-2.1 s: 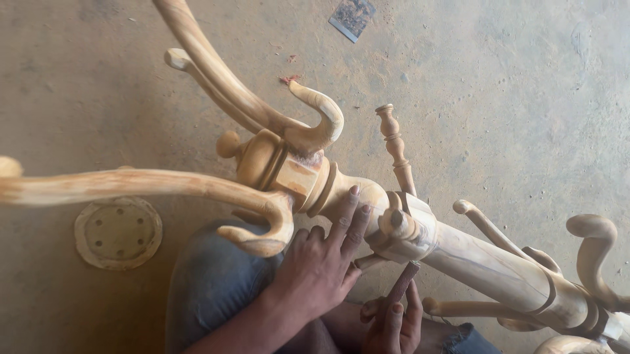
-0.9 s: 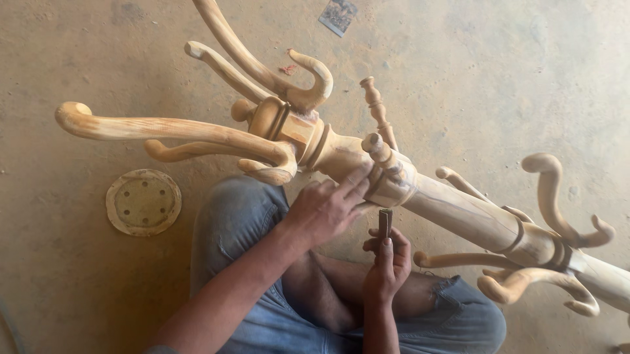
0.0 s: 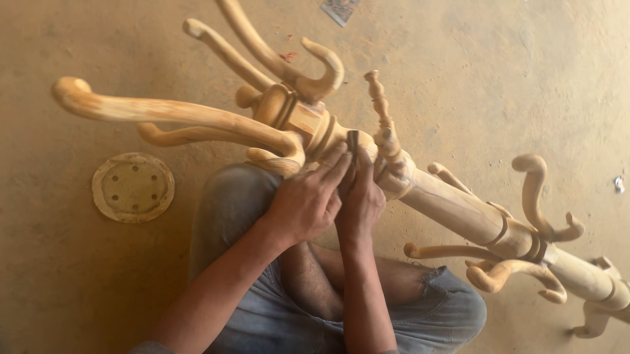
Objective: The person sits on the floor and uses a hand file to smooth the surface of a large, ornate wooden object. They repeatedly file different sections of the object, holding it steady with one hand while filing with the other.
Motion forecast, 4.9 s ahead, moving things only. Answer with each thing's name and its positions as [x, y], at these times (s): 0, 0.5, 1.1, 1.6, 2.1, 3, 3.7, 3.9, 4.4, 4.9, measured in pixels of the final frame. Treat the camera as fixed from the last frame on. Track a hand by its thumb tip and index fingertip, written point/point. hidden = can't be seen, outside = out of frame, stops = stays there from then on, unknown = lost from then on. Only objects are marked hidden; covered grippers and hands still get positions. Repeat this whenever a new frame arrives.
small dark sanding file: [352, 149] [356, 139] [346, 135] [345, 145] [347, 146] [352, 133] [350, 139] [346, 152] [354, 139] [341, 161]
left hand: [343, 190]/[345, 151] [373, 206]/[351, 133] [370, 202]/[340, 131] [382, 198]/[343, 127] [374, 209]/[340, 140] [379, 202]/[341, 134] [380, 216]/[347, 146] [378, 232]/[342, 157] [380, 232]/[345, 165] [384, 232]/[346, 164]
right hand: [349, 166]/[363, 150] [338, 166]/[359, 142] [327, 164]/[348, 140] [355, 160]/[356, 137] [357, 185]/[354, 161] [363, 181]/[362, 162] [380, 188]/[357, 163] [379, 186]/[351, 157] [382, 179]/[353, 155] [367, 200]/[353, 174]

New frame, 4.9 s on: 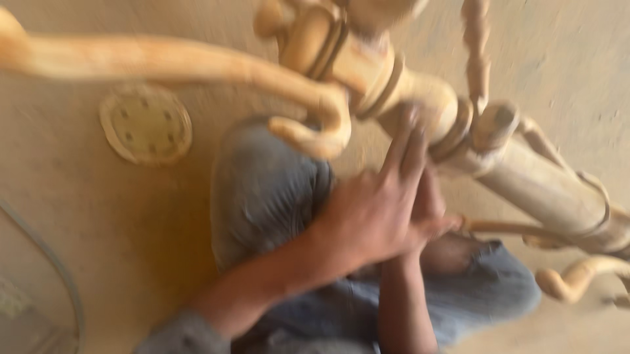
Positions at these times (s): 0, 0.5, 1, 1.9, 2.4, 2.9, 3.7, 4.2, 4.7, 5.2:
ornate wooden coat stand: [539, 191] [539, 191] [539, 191] [539, 191] [539, 191] [539, 191] [510, 173] [526, 169] [529, 175] [536, 182]
small dark sanding file: [411, 114] [442, 66] [406, 99] [475, 105] [440, 212] [425, 206] [490, 257] outside outside [454, 201]
left hand: [457, 226]/[418, 120] [476, 198]/[429, 87] [441, 200]/[404, 107] [491, 209]/[475, 115] [414, 244]/[411, 210] [405, 187]/[390, 116] [351, 164]/[349, 150] [367, 154]/[371, 143] [384, 169]/[381, 157] [402, 188]/[390, 168]
right hand: [446, 183]/[422, 131] [466, 178]/[425, 128] [450, 180]/[411, 118] [477, 176]/[463, 131] [428, 231]/[443, 214] [418, 226]/[432, 207] [458, 260]/[472, 251] [614, 242]/[622, 231] [624, 254]/[619, 240] [485, 209]/[487, 196]

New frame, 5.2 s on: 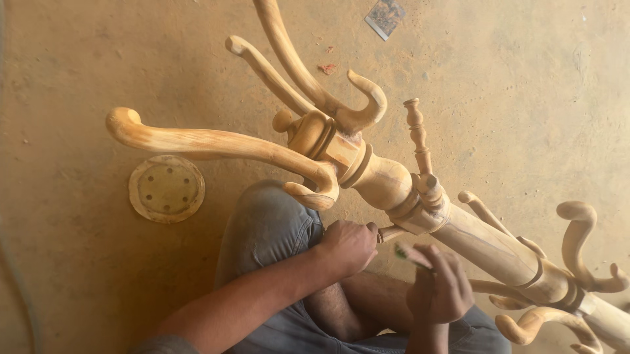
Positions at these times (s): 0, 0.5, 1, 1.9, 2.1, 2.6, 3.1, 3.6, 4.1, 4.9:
ornate wooden coat stand: [482, 246] [465, 234] [479, 249] [526, 271] [535, 274] [543, 274] [541, 268] [543, 262] stops
small dark sanding file: [415, 257] [445, 126] [514, 279] [523, 303] [539, 323] [411, 166] [422, 174] [423, 178] [420, 181] [420, 188]
left hand: [377, 251]/[367, 234] [374, 249]/[372, 236] [368, 250]/[359, 241] [413, 284]/[404, 258] [404, 309]/[421, 267] [403, 150]/[387, 109] [419, 167]/[434, 111] [436, 142]/[426, 96] [409, 148]/[434, 102] [411, 154]/[402, 151]
right hand: [439, 262]/[439, 252] [468, 144]/[464, 136] [524, 289]/[527, 285] [549, 321]/[546, 318] [542, 341]/[541, 332] [431, 185]/[432, 180] [428, 177]/[434, 172] [435, 186]/[437, 175] [437, 191]/[433, 181] [433, 193]/[431, 186]

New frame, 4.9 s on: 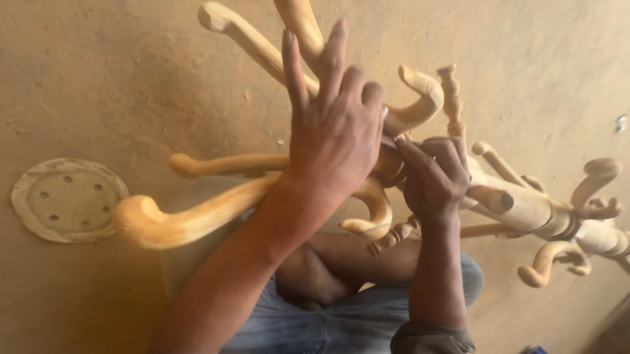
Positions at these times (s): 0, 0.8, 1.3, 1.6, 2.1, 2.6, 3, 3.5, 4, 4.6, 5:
ornate wooden coat stand: [522, 208] [506, 196] [519, 206] [514, 200] [490, 199] [505, 189] [511, 186] [514, 194] [514, 193] [503, 187] [502, 193]
small dark sanding file: [391, 144] [405, 152] [415, 158] hidden hidden hidden hidden [391, 147] hidden hidden hidden
left hand: [378, 105]/[366, 101] [391, 100]/[380, 100] [419, 106]/[392, 95] [425, 105]/[403, 87] [439, 65]/[410, 48] [423, 78]/[399, 50] [416, 87]/[395, 53] [367, 104]/[362, 90] [371, 103]/[364, 97] [364, 83]/[363, 74] [365, 90]/[358, 76]
right hand: [405, 147]/[403, 140] [417, 148]/[414, 143] [421, 146]/[421, 140] [423, 148]/[424, 143] [429, 150]/[435, 147] [422, 146]/[423, 137] [408, 150]/[406, 139] [405, 145]/[402, 140] [415, 142]/[412, 138] [434, 135]/[438, 136] [438, 129]/[436, 131]

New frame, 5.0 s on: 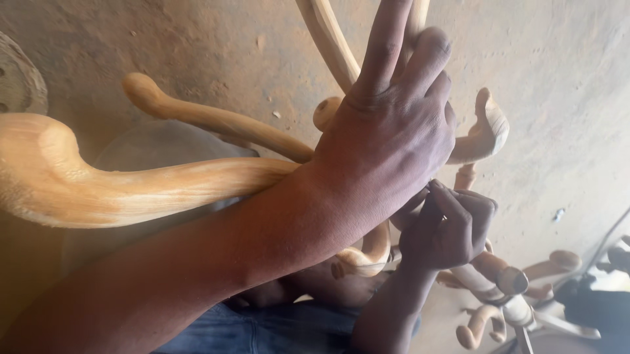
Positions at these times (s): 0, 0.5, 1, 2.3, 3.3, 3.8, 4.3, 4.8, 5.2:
ornate wooden coat stand: [487, 280] [489, 275] [487, 271] [491, 277] [490, 270] [481, 268] [486, 282] [508, 265] [504, 252]
small dark sanding file: hidden hidden [406, 191] hidden hidden hidden [386, 199] [357, 251] [339, 254]
left hand: [389, 115]/[390, 96] [401, 109]/[388, 99] [383, 125]/[379, 115] [388, 124]/[380, 123] [376, 125]/[376, 120] [378, 144]/[370, 139] [369, 140]/[369, 137] [349, 160]/[364, 137] [348, 176]/[349, 138]
right hand: [440, 182]/[439, 184] [418, 184]/[421, 179] [414, 185]/[414, 185] [407, 184]/[429, 190] [416, 193]/[418, 190] [396, 191]/[403, 186] [392, 208]/[389, 195] [349, 240]/[367, 247] [344, 244]/[358, 247]

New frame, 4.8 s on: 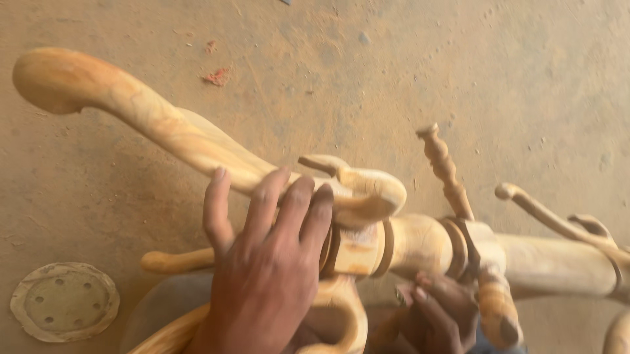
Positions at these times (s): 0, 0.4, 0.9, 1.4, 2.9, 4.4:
ornate wooden coat stand: [553, 265] [546, 246] [566, 285] [572, 312] [561, 314] [586, 306]
small dark sanding file: [406, 294] [394, 303] [387, 279] [369, 201] hidden hidden
left hand: [313, 223]/[321, 193] [323, 237]/[311, 200] [324, 201]/[324, 180] [350, 181]/[337, 160] [364, 173]/[347, 148] [319, 181]/[316, 181]
right hand: [393, 284]/[413, 287] [397, 288]/[411, 287] [395, 270]/[398, 272] [388, 211]/[380, 198] [390, 204]/[386, 194] [349, 237]/[348, 221]

